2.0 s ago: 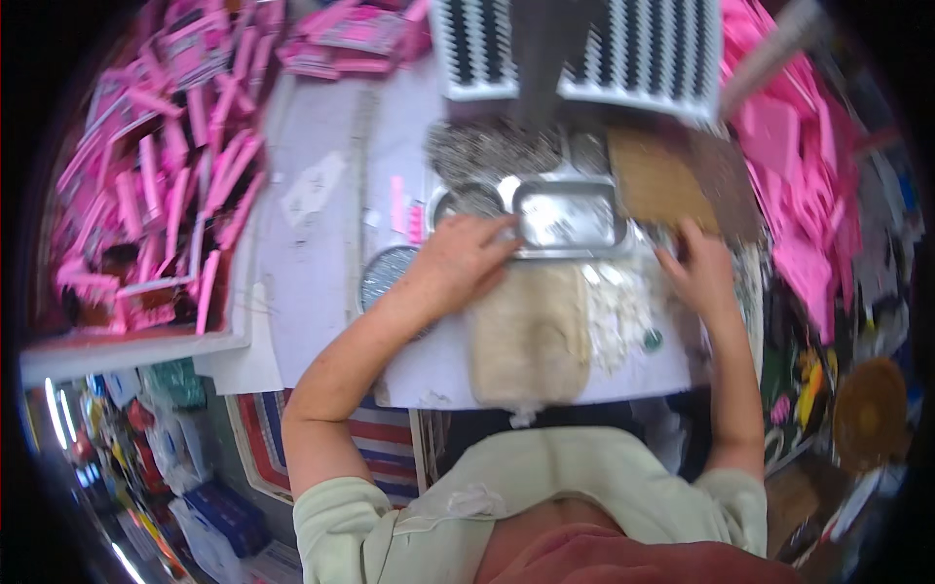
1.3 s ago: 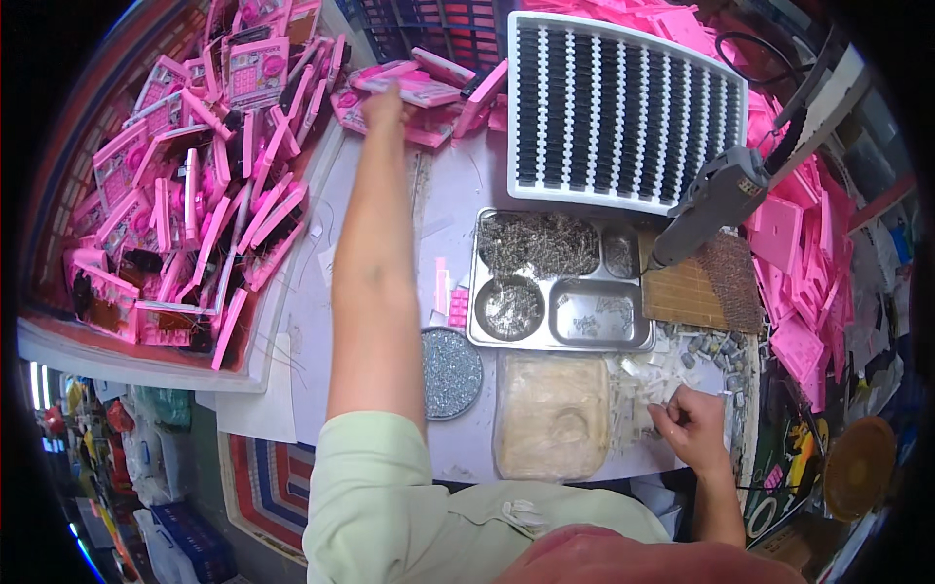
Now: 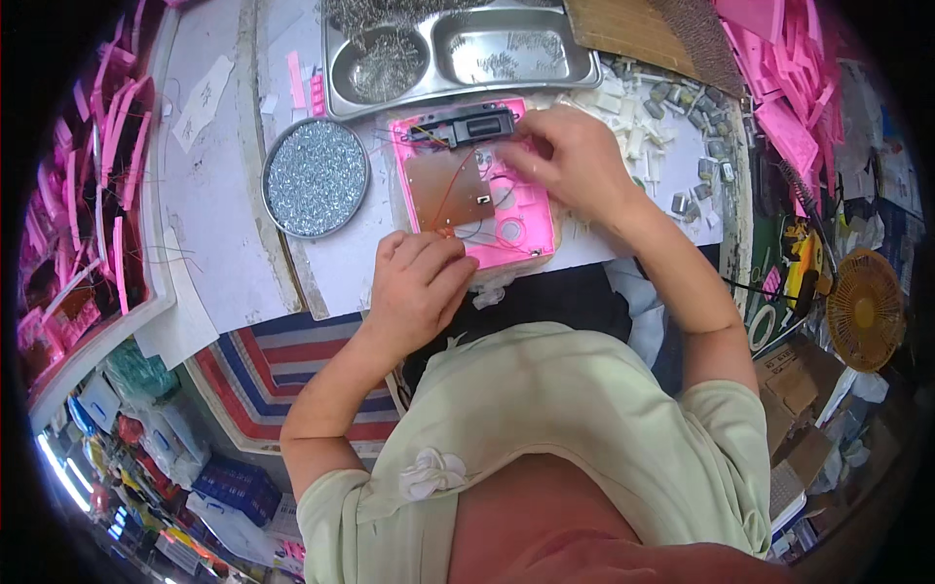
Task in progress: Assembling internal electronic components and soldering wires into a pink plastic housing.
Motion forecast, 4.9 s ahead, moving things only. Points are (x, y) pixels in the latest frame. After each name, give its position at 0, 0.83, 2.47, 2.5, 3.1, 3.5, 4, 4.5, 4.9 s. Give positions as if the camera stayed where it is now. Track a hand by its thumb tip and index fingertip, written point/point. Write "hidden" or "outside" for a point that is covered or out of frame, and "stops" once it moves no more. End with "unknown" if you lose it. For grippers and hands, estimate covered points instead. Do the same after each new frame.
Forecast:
small round black speaker: hidden hidden hidden hidden hidden hidden (681, 98) (519, 224) (513, 228)
left hand: (464, 286)/(471, 258) (427, 293)/(419, 292) (448, 293)/(447, 274) (449, 292)/(448, 272) (450, 288)/(448, 271) (445, 293)/(443, 274) (447, 279)/(443, 266) (454, 284)/(451, 267) (448, 289)/(448, 267)
right hand: (512, 151)/(519, 134) (468, 276)/(453, 241) (573, 119)/(581, 107) (577, 117)/(585, 106) outside outside (677, 91)/(676, 72) (527, 220)/(520, 206) (530, 238)/(522, 221)

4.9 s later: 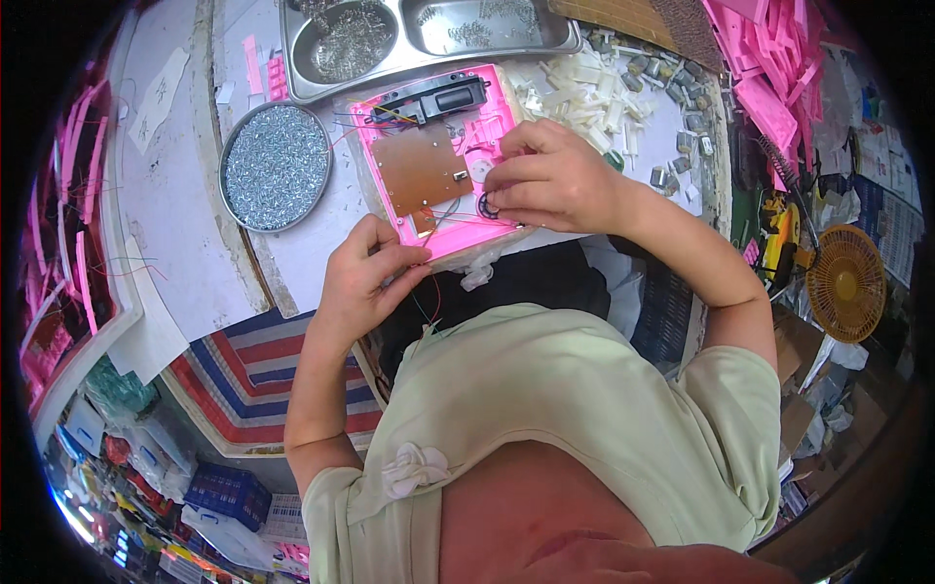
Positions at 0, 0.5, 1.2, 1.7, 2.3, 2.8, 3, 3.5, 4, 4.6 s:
white plastic plunger piece: hidden hidden hidden hidden hidden (684, 153) (671, 156) (589, 180) (552, 220) (514, 164)
left hand: (423, 275)/(421, 251) (663, 343)/(685, 336) (710, 349)/(743, 326) (682, 374)/(708, 371) (504, 228)/(507, 208) (462, 41)/(455, 32) (501, 35)/(496, 25) (528, 198)/(534, 177) (488, 205)/(505, 210) (437, 154)/(433, 146)

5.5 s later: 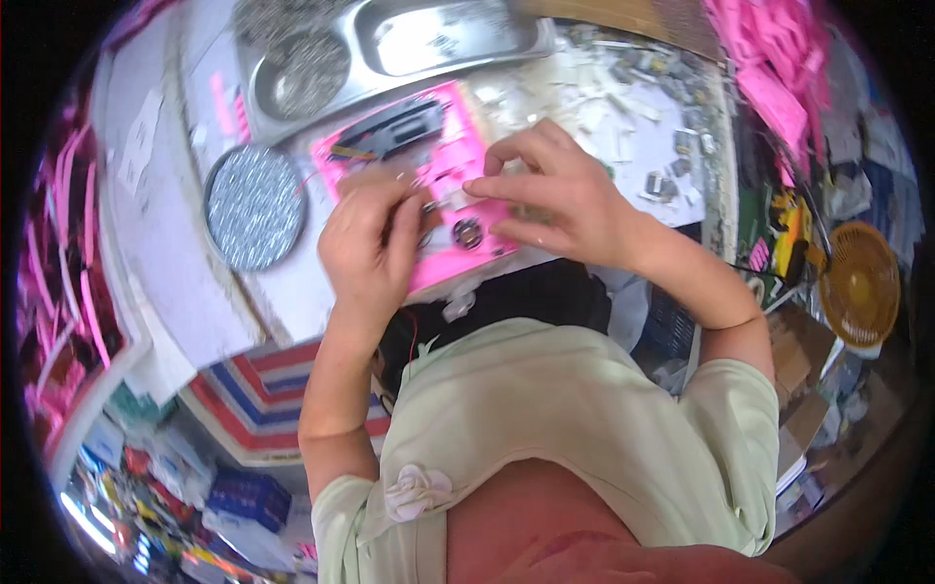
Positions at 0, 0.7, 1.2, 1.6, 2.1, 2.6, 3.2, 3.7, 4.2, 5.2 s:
small silver motor: hidden (600, 104) (686, 150) (711, 153) (704, 167) (682, 175) (616, 169) (607, 168) (608, 167) (532, 231)
left hand: (415, 202)/(409, 195) (543, 150)/(536, 101) (663, 152)/(664, 136) (646, 27)/(630, 13) (636, 10)/outside (631, 3)/outside (625, 69)/(609, 56) (486, 249)/(488, 230) (492, 253)/(495, 239) (518, 261)/(506, 233)
right hand: (512, 212)/(487, 183) (611, 126)/(612, 104) (675, 166)/(682, 128) (703, 170)/(707, 128) (695, 183)/(702, 146) (672, 192)/(677, 156) (617, 189)/(604, 150) (614, 183)/(598, 151) (614, 181)/(598, 147) (541, 251)/(508, 206)

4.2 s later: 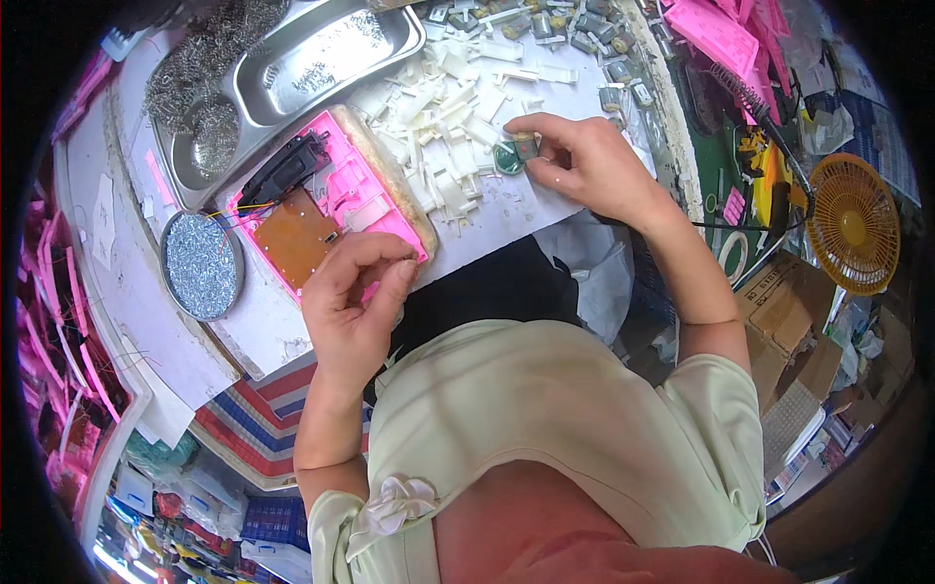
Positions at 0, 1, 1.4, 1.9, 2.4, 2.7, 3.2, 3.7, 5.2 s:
small silver motor: (526, 146) (432, 238) (425, 266) (424, 285) (424, 278) (417, 284) (407, 285) (404, 206) (347, 176)
left hand: (402, 266)/(401, 252) (427, 269)/(407, 244) (406, 278)/(391, 272) (404, 290)/(393, 290) (401, 287)/(389, 284) (398, 292)/(382, 289) (395, 292)/(373, 284) (347, 202)/(319, 195) (343, 211)/(338, 199)
right hand: (536, 160)/(511, 127) (445, 256)/(412, 215) (442, 275)/(418, 252) (445, 286)/(419, 276) (437, 290)/(417, 270) (433, 291)/(411, 280) (434, 283)/(405, 281) (433, 210)/(405, 196) (586, 148)/(581, 119)

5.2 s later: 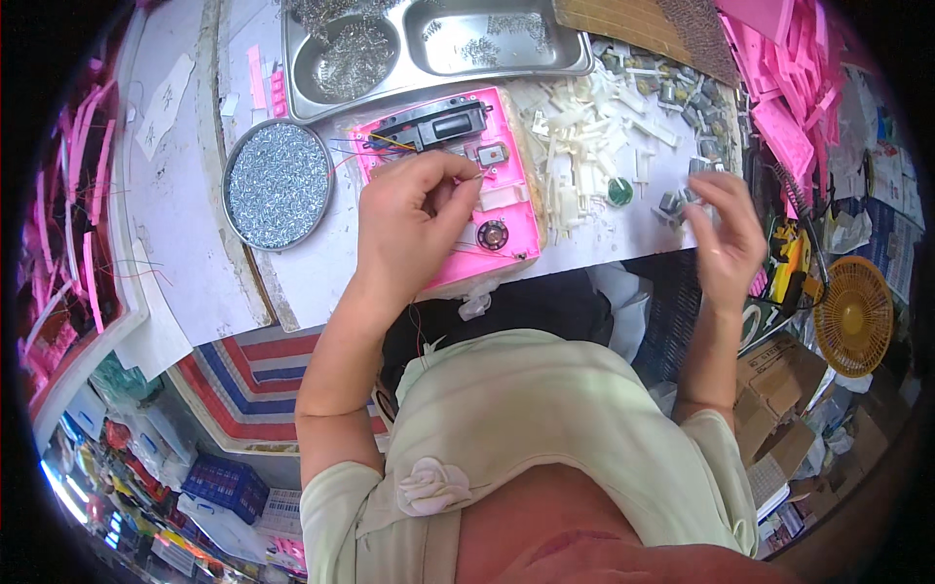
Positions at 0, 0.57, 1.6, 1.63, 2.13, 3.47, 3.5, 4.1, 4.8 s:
black soldering iron: (812, 241) (812, 241) (812, 241) (812, 241) (812, 241) (812, 241) (812, 241) (814, 265) (638, 193)
left hand: (467, 185)/(466, 173) (372, 174)/(366, 155) (407, 190)/(403, 166) (412, 188)/(410, 163) (412, 166)/(416, 147) (476, 163)/(480, 152) (476, 163)/(479, 153) (477, 159)/(475, 152) (474, 169)/(475, 162)
right hand: (685, 207)/(690, 183) (605, 158)/(602, 138) (469, 157)/(465, 145) (470, 157)/(465, 144) (467, 172)/(454, 156) (725, 226)/(734, 214) (753, 244)/(760, 232) (826, 286)/(820, 269) (597, 224)/(600, 188)

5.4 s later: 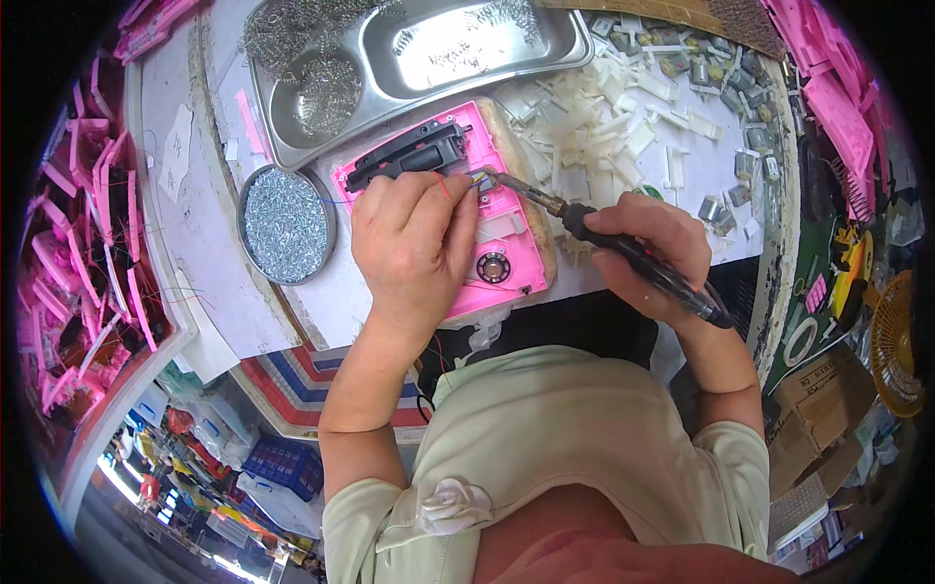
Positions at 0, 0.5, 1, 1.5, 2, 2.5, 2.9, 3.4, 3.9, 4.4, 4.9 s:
black soldering iron: (614, 244) (631, 246) (645, 241) (640, 253) (626, 254) (649, 254) (653, 255) (663, 244) (745, 303) (755, 329) (682, 253)
left hand: (466, 191)/(464, 184) (464, 192)/(463, 181) (459, 196)/(459, 174) (464, 204)/(466, 189) (466, 203)/(466, 189) (465, 203)/(467, 188) (466, 203)/(467, 188) (370, 220)/(358, 200) (362, 196)/(345, 189) (394, 185)/(384, 185) (416, 172)/(408, 164)
right hand: (590, 253)/(586, 220) (596, 259)/(599, 222) (608, 249)/(611, 216) (607, 263)/(610, 231) (597, 265)/(595, 239) (621, 256)/(624, 240) (625, 259)/(627, 238) (641, 244)/(648, 217) (644, 233)/(656, 212) (672, 251)/(688, 231) (624, 212)/(630, 158)

